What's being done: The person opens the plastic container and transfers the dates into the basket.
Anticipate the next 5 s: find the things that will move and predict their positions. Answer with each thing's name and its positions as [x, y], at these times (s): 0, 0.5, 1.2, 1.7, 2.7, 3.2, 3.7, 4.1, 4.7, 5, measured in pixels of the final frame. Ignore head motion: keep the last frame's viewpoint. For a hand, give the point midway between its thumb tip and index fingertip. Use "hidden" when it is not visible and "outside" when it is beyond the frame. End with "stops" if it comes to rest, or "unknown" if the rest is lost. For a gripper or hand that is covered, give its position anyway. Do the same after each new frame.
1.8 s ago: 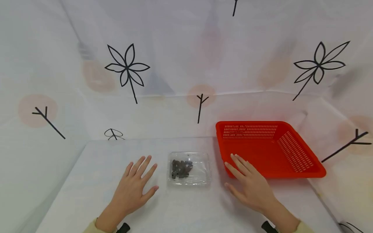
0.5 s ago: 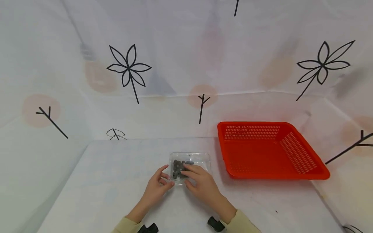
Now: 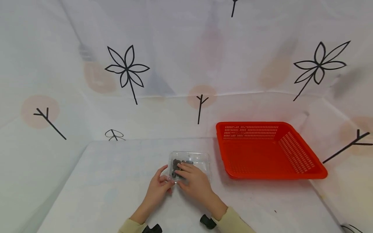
right hand: [182, 178] [182, 177] [180, 175] [181, 171] [184, 178] [201, 179] [205, 180] [210, 179] [211, 159] [212, 150]

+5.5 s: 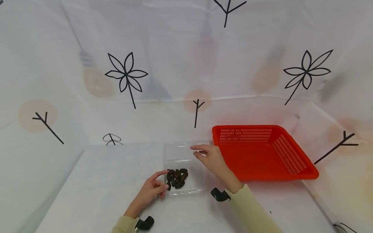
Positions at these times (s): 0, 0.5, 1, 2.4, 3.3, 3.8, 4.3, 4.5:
dark brown date: [185, 176] [185, 176] [185, 179] [187, 184] [185, 175] [198, 161] [222, 149] [232, 148]
right hand: [196, 151] [187, 165] [189, 177] [191, 183] [191, 177] [203, 162] [228, 149] [238, 149]

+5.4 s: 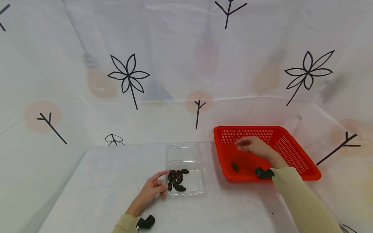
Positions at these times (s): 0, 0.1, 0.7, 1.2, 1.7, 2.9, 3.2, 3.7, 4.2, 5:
dark brown date: [185, 171] [185, 171] [185, 171] [185, 171] [185, 171] [186, 184] [185, 185] [185, 182] [189, 172] [229, 149]
right hand: [242, 148] [239, 147] [214, 151] [198, 159] [191, 171] [191, 186] [191, 186] [192, 182] [195, 172] [235, 149]

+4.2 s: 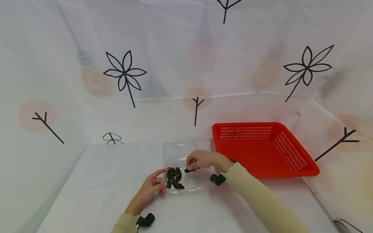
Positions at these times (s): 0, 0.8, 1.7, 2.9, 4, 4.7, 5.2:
dark brown date: [188, 170] [227, 146] [231, 159] stops
dark brown date: [178, 178] [178, 178] [178, 178] [178, 178] [178, 178] [182, 182] [185, 177]
right hand: [194, 170] [233, 147] [242, 145] [197, 156] [186, 178] [189, 183] [189, 178]

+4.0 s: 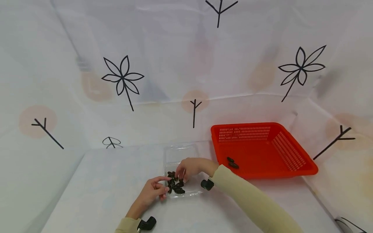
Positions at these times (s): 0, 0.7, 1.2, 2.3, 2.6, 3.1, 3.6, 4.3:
dark brown date: [180, 184] [182, 184] [185, 179] [208, 149] [221, 144] [238, 146] [231, 158] [231, 158]
right hand: [185, 180] [188, 185] [188, 180] [212, 149] [226, 144] [243, 145] [245, 145] [230, 145]

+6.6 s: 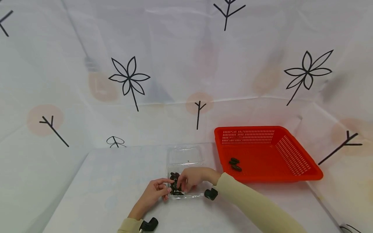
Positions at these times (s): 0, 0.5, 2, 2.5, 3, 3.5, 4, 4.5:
dark brown date: [178, 193] [178, 193] [178, 194] [183, 194] [187, 194] [190, 188] [201, 169] [221, 147]
right hand: [187, 191] [187, 194] [184, 197] [187, 195] [191, 196] [193, 188] [205, 168] [226, 145]

